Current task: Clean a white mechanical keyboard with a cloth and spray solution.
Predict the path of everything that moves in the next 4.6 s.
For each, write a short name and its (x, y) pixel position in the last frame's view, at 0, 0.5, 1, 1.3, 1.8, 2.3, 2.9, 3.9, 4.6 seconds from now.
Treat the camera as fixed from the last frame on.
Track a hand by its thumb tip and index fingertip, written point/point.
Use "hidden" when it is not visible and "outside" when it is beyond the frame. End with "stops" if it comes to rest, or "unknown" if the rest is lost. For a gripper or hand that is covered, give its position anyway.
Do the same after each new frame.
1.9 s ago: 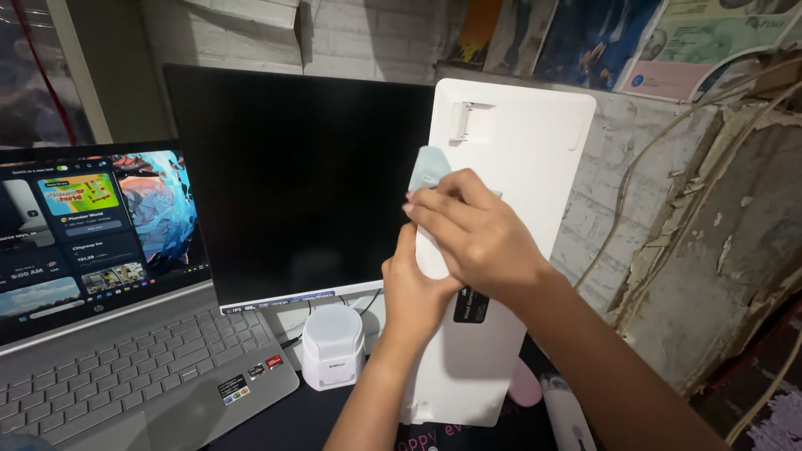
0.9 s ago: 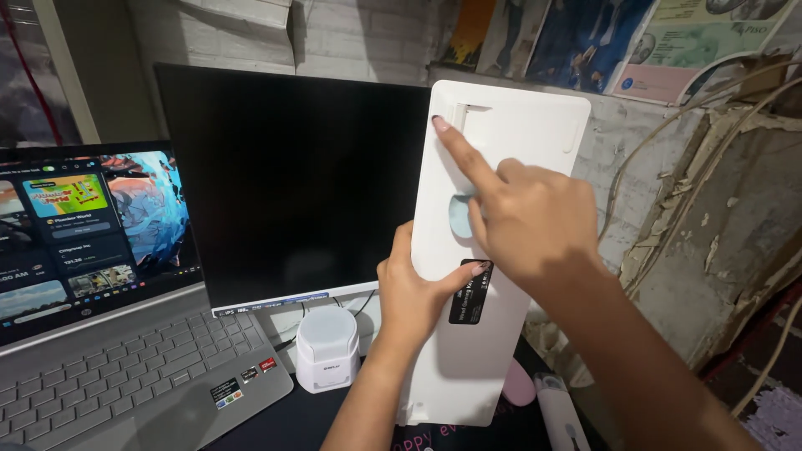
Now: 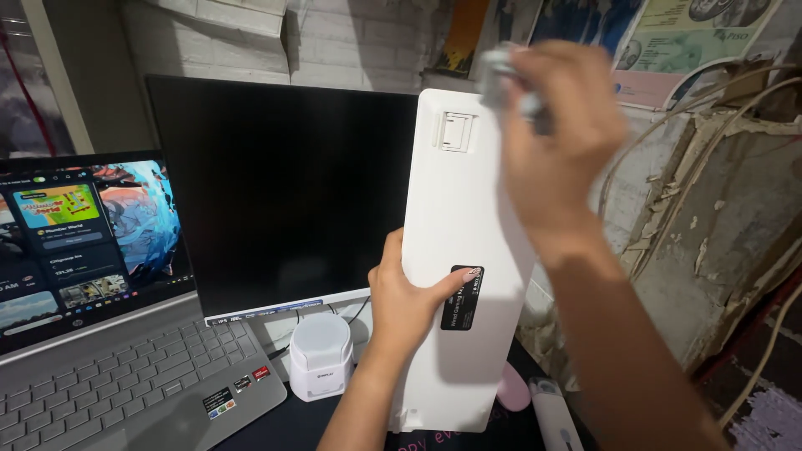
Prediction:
light blue cleaning cloth: (508, 81) (451, 102) (429, 102) (496, 97) (502, 265) (481, 159) (476, 122) (508, 172) (511, 160)
left hand: (472, 270)/(427, 230) (472, 269)/(426, 227) (473, 270)/(427, 229) (471, 269)/(426, 229) (456, 258)/(422, 231) (437, 248)/(423, 232) (456, 260)/(424, 230) (414, 244)/(419, 232) (418, 244)/(422, 233)
right hand: (507, 74)/(511, 65) (459, 126)/(445, 106) (438, 124)/(415, 98) (529, 111)/(506, 85) (504, 295)/(483, 279) (518, 188)/(490, 170) (511, 147)/(486, 125) (547, 192)/(525, 171) (545, 178)/(525, 154)

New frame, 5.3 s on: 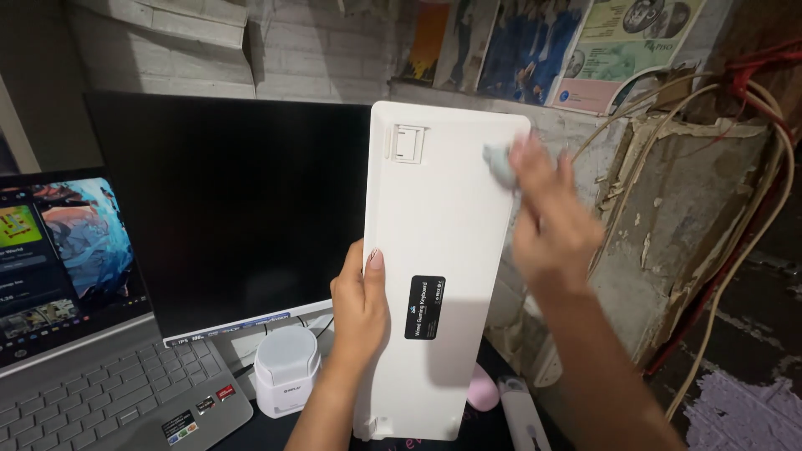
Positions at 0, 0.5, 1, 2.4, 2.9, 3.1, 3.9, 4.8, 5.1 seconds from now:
white mechanical keyboard: (432, 263) (429, 263) (434, 269) (454, 267) (497, 319) (519, 340) (500, 379) (554, 294) (555, 310)
light blue cleaning cloth: (500, 165) (364, 122) (386, 214) (587, 197) (668, 288) (710, 305) (701, 239) outside (796, 271)
left hand: (376, 251)/(383, 241) (377, 251)/(383, 239) (306, 262)/(370, 248) (456, 299)/(420, 242) (508, 349)/(470, 276) (530, 364)/(488, 287) (550, 371)/(480, 266) (551, 339)/(476, 265) (537, 351)/(465, 289)
right hand: (533, 177)/(518, 149) (404, 124)/(358, 100) (375, 258)/(353, 239) (601, 204)/(615, 181) (675, 294)/(693, 260) (718, 320)/(749, 264) (734, 254)/(754, 218) (801, 255)/(788, 215) (776, 285)/(780, 233)

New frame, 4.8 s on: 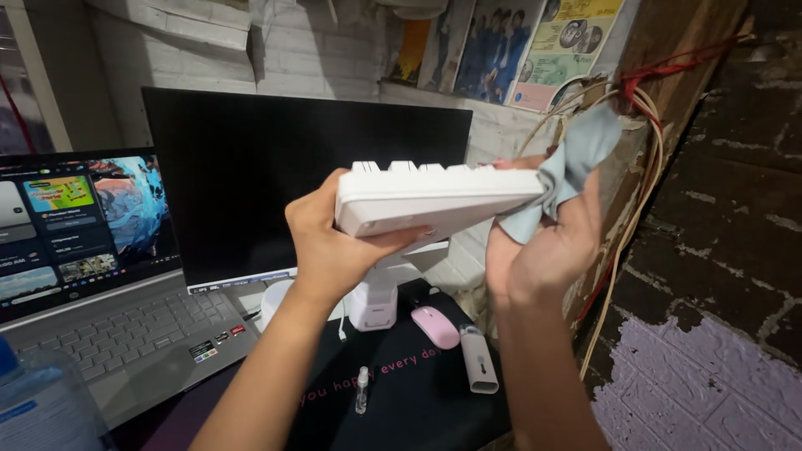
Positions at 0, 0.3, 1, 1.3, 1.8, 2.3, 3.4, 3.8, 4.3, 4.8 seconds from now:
white mechanical keyboard: (432, 203) (432, 212) (371, 256) (370, 261) (376, 266) (388, 265) (389, 241) (377, 234) stops
light blue cleaning cloth: (566, 169) (564, 185) (479, 223) (473, 229) (407, 315) (407, 351) (440, 351) (419, 363) (432, 382) (432, 382)
left hand: (428, 228)/(385, 184) (424, 238)/(380, 200) (361, 269)/(324, 237) (358, 272)/(323, 241) (367, 278)/(333, 247) (385, 283)/(348, 250) (388, 261)/(349, 230) (380, 250)/(335, 226) (374, 243)/(327, 220) (378, 245)/(334, 213)
right hand: (567, 179)/(556, 155) (552, 196)/(551, 165) (483, 228)/(470, 208) (482, 236)/(471, 214) (431, 311)/(432, 317) (418, 345)/(416, 343) (447, 345)/(449, 342) (438, 363)/(433, 356) (396, 366)/(397, 334) (343, 404)/(357, 351)

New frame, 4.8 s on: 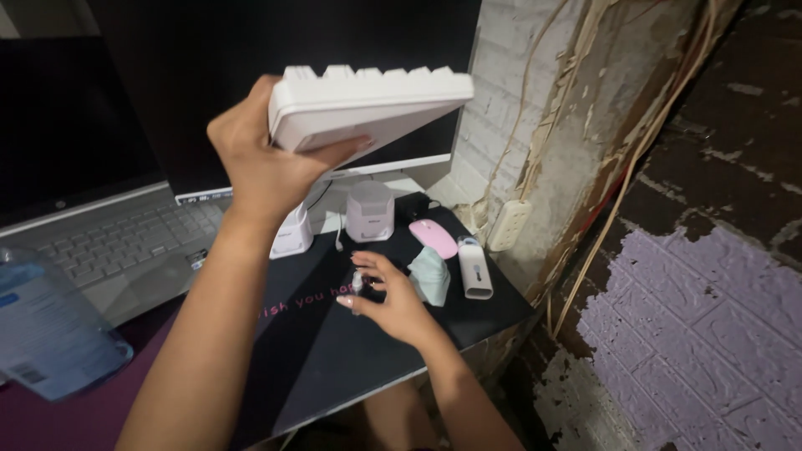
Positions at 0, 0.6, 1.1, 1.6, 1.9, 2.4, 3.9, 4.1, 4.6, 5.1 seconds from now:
white mechanical keyboard: (363, 110) (331, 83) (332, 80) (373, 114) (384, 123) (385, 125) (389, 129) (389, 130) (388, 131) (380, 126)
small clear spray bottle: (357, 292) (358, 294) (373, 288) (458, 153) (443, 147) (434, 166) hidden hidden hidden hidden
left hand: (369, 131)/(315, 88) (340, 104)/(276, 42) (342, 102)/(278, 47) (370, 134)/(323, 96) (379, 144)/(336, 108) (379, 146)/(339, 108) (382, 150)/(342, 110) (384, 151)/(344, 112) (383, 151)/(343, 113) (376, 147)/(332, 107)
right hand: (344, 303)/(357, 256) (346, 291)/(351, 271) (365, 283)/(357, 274) (466, 136)/(450, 138) (469, 121)/(421, 137) (471, 130)/(418, 172) (417, 155)/(396, 219) (424, 156)/(400, 217) (502, 140)/(459, 197) (497, 159)/(458, 196)

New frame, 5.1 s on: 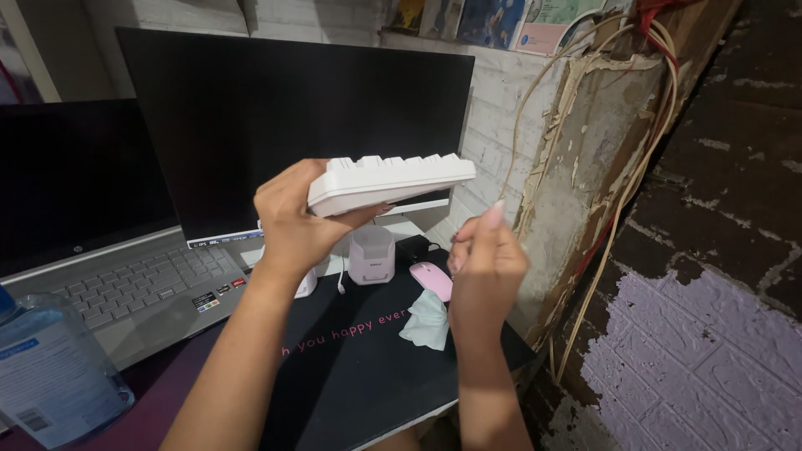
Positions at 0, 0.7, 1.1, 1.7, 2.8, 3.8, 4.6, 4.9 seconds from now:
white mechanical keyboard: (388, 183) (373, 164) (371, 162) (371, 160) (373, 145) (353, 154) (311, 145) (272, 146)
light blue cleaning cloth: (426, 321) (426, 321) (426, 321) (420, 310) (294, 97) (307, 116) (372, 89) (395, 86)
small clear spray bottle: hidden (401, 306) (389, 323) stops
left hand: (384, 201)/(347, 167) (374, 186)/(332, 152) (374, 183)/(332, 150) (374, 181)/(333, 147) (335, 175)/(312, 145) (320, 166)/(287, 144) (318, 161)/(267, 134) (298, 173)/(227, 135)
right hand: (494, 212)/(460, 244) (390, 304)/(395, 302) (378, 323)/(389, 324) (428, 324)/(430, 315) (304, 177)/(281, 148) (345, 178)/(344, 144) (364, 134)/(378, 90) (427, 134)/(420, 119)

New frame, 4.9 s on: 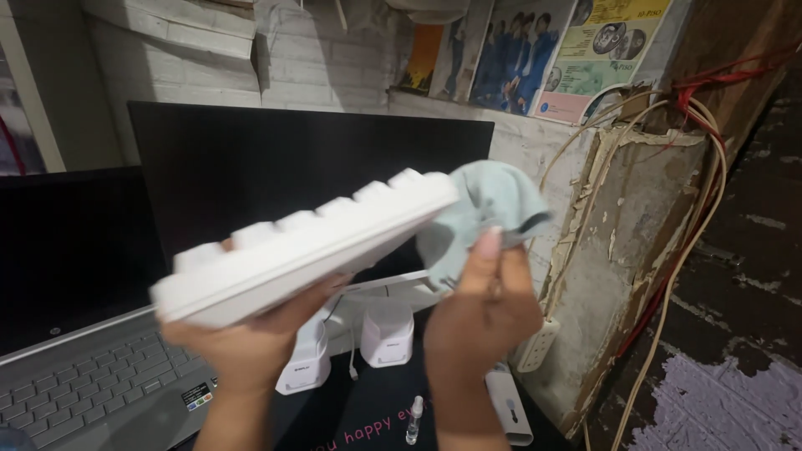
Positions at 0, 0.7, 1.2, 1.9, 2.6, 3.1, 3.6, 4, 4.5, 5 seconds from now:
white mechanical keyboard: (307, 248) (318, 244) (322, 226) (385, 243) (402, 236) (385, 229) (386, 222) (373, 228) (352, 227) (359, 230)
light blue cleaning cloth: (482, 215) (469, 197) (452, 192) (433, 210) (326, 236) (347, 220) (240, 207) (239, 241) (408, 206) (465, 204)
left hand: (335, 278)/(258, 238) (327, 279)/(230, 256) (301, 246)/(205, 192) (330, 260)/(288, 243) (324, 253)/(291, 230) (302, 249)/(269, 235) (256, 231)/(235, 217) (284, 251)/(257, 230) (281, 248)/(239, 234) (272, 255)/(221, 237)
right hand: (486, 238)/(476, 220) (477, 214)/(458, 203) (459, 206)/(452, 196) (442, 227)/(444, 205) (340, 241)/(334, 212) (351, 242)/(349, 208) (197, 260)/(186, 238) (277, 247)/(252, 221) (417, 226)/(415, 195) (463, 212)/(475, 187)

